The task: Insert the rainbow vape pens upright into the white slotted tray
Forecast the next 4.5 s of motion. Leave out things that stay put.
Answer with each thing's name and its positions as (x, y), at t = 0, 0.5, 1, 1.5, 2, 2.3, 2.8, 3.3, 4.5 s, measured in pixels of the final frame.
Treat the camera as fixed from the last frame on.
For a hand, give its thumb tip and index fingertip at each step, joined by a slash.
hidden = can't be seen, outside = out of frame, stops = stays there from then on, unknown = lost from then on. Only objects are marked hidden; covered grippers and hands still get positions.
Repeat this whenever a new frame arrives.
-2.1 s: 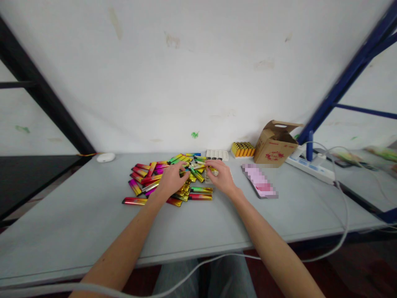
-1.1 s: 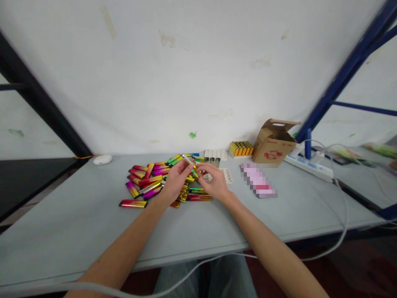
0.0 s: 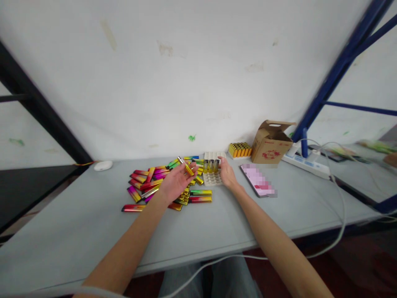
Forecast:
silver and gold vape pen: (185, 166) (185, 169) (182, 174) (183, 173) (185, 174) (185, 174) (186, 174) (188, 174) (191, 175)
left hand: (185, 165)/(188, 163) (190, 166)/(190, 167) (183, 163)/(181, 180) (184, 163)/(183, 176) (185, 162)/(187, 178) (187, 164)/(187, 178) (188, 164)/(190, 178) (190, 166)/(190, 178) (191, 168)/(196, 171)
right hand: (223, 159)/(217, 158) (221, 160)/(215, 160) (219, 161)/(214, 161) (218, 162)/(214, 161) (217, 162)/(214, 161) (217, 162)/(213, 161) (215, 163)/(213, 165) (215, 163)/(213, 163) (220, 159)/(220, 155)

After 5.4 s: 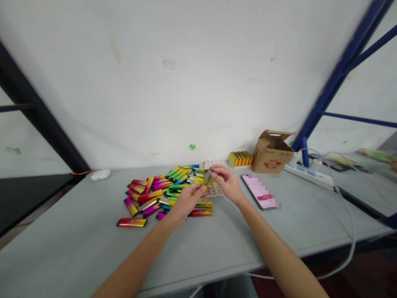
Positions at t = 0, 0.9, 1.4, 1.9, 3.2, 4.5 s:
white slotted tray: (215, 189) (215, 189) (215, 189) (215, 189) (222, 183) (223, 184)
silver and gold vape pen: (207, 176) (223, 175) stops
left hand: (208, 187)/(209, 187) (197, 178)/(199, 180) (190, 184)/(190, 182) (191, 185)/(191, 184) (189, 184)/(191, 184) (190, 185)/(192, 187)
right hand: (212, 174)/(210, 174) (225, 169)/(222, 168) (225, 170)/(223, 167) (224, 172)/(221, 170) (206, 188)/(201, 186) (206, 191)/(202, 186)

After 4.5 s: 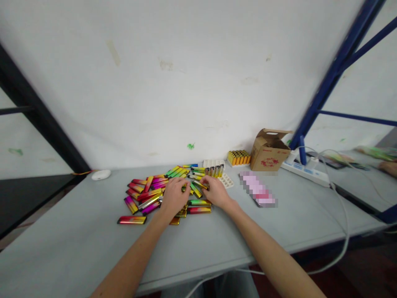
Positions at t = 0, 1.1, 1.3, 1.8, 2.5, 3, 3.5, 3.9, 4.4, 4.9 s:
white slotted tray: (221, 181) (221, 181) (221, 181) (216, 184) stops
silver and gold vape pen: (200, 184) (198, 174) (198, 177) (185, 182) (187, 185) (193, 191) (194, 192) (194, 192) (194, 187) (201, 189)
left hand: (188, 184)/(190, 186) (195, 179)/(196, 174) (194, 177)/(194, 174) (187, 174)/(188, 179) (185, 173)/(192, 186) (196, 181)/(196, 195) (195, 183)/(197, 190) (197, 182)/(198, 190) (197, 179)/(200, 184) (210, 192)/(209, 185)
right hand: (204, 190)/(200, 185) (202, 178)/(206, 174) (198, 182)/(203, 176) (217, 178)/(227, 160) (212, 183)/(217, 172) (212, 183)/(217, 171) (212, 182)/(217, 171) (212, 182)/(217, 171) (215, 174)/(226, 159) (207, 179)/(202, 178)

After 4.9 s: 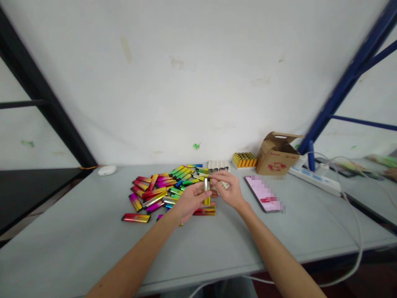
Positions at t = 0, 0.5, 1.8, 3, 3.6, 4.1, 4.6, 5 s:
silver and gold vape pen: (207, 190) (210, 184) (229, 173) (226, 174) (231, 173) stops
green and gold vape pen: hidden hidden hidden hidden hidden (211, 182) (221, 175) (223, 176)
left hand: (216, 193)/(215, 186) (214, 190)/(214, 189) (216, 212)/(217, 194) (185, 183)/(189, 179) (199, 179)/(196, 171) (193, 179)/(196, 174) (193, 184)/(194, 185) (194, 187)/(196, 189)
right hand: (213, 180)/(208, 178) (210, 180)/(210, 174) (230, 168)/(228, 164) (226, 174)/(222, 172) (200, 191)/(198, 184) (209, 178)/(208, 184) (221, 172)/(214, 170) (227, 166)/(224, 181)

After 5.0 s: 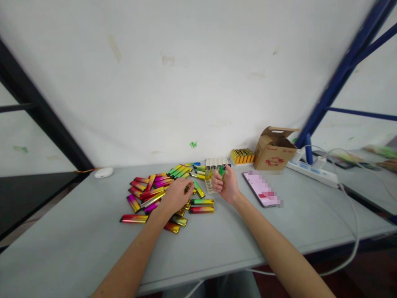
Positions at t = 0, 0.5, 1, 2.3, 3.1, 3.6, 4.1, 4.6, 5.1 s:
white slotted tray: (216, 185) (216, 185) (216, 185) (216, 185) (222, 183) (222, 183) (222, 183) (228, 182) (228, 182)
green and gold vape pen: (221, 174) (221, 175) (216, 176) (181, 174) (196, 179) (202, 188) stops
left hand: (192, 186)/(194, 188) (192, 186)/(193, 188) (195, 183)/(196, 185) (185, 170)/(184, 171) (193, 177)/(192, 179) (182, 177)/(183, 181) (197, 186)/(200, 185) (201, 191)/(204, 189) (199, 190)/(200, 197)
right hand: (224, 163)/(222, 179) (222, 165)/(221, 180) (216, 165)/(210, 171) (220, 169)/(217, 172) (200, 187)/(199, 186) (202, 188)/(205, 190) (207, 187)/(204, 188) (211, 183)/(208, 183) (201, 185)/(199, 181)

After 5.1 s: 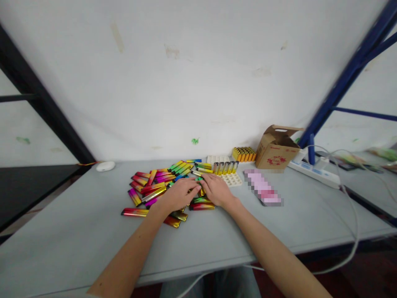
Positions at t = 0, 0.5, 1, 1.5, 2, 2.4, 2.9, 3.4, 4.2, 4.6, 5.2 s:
white slotted tray: (228, 180) (228, 180) (228, 180) (228, 180) (228, 180) (228, 180) (226, 178) (223, 180) (219, 181) stops
silver and gold vape pen: (198, 175) (205, 176) (204, 166) (191, 173) (182, 175) (186, 176) (185, 177) (184, 176) (186, 177) (187, 178) (188, 175)
left hand: (200, 186)/(200, 193) (195, 182)/(196, 180) (193, 176)/(192, 171) (193, 170)/(198, 170) (176, 164)/(186, 172) (180, 165)/(189, 174) (181, 164)/(188, 177) (182, 166)/(183, 182) (186, 169)/(186, 183) (187, 168)/(187, 183) (189, 168)/(190, 173)
right hand: (202, 181)/(200, 177) (208, 183)/(207, 183) (209, 171)/(210, 168) (205, 176)/(205, 176) (207, 179)/(205, 180) (214, 164)/(215, 183) (218, 173)/(218, 174) (225, 169)/(233, 159) (220, 168)/(226, 161) (220, 169)/(227, 161) (229, 164)/(236, 156)

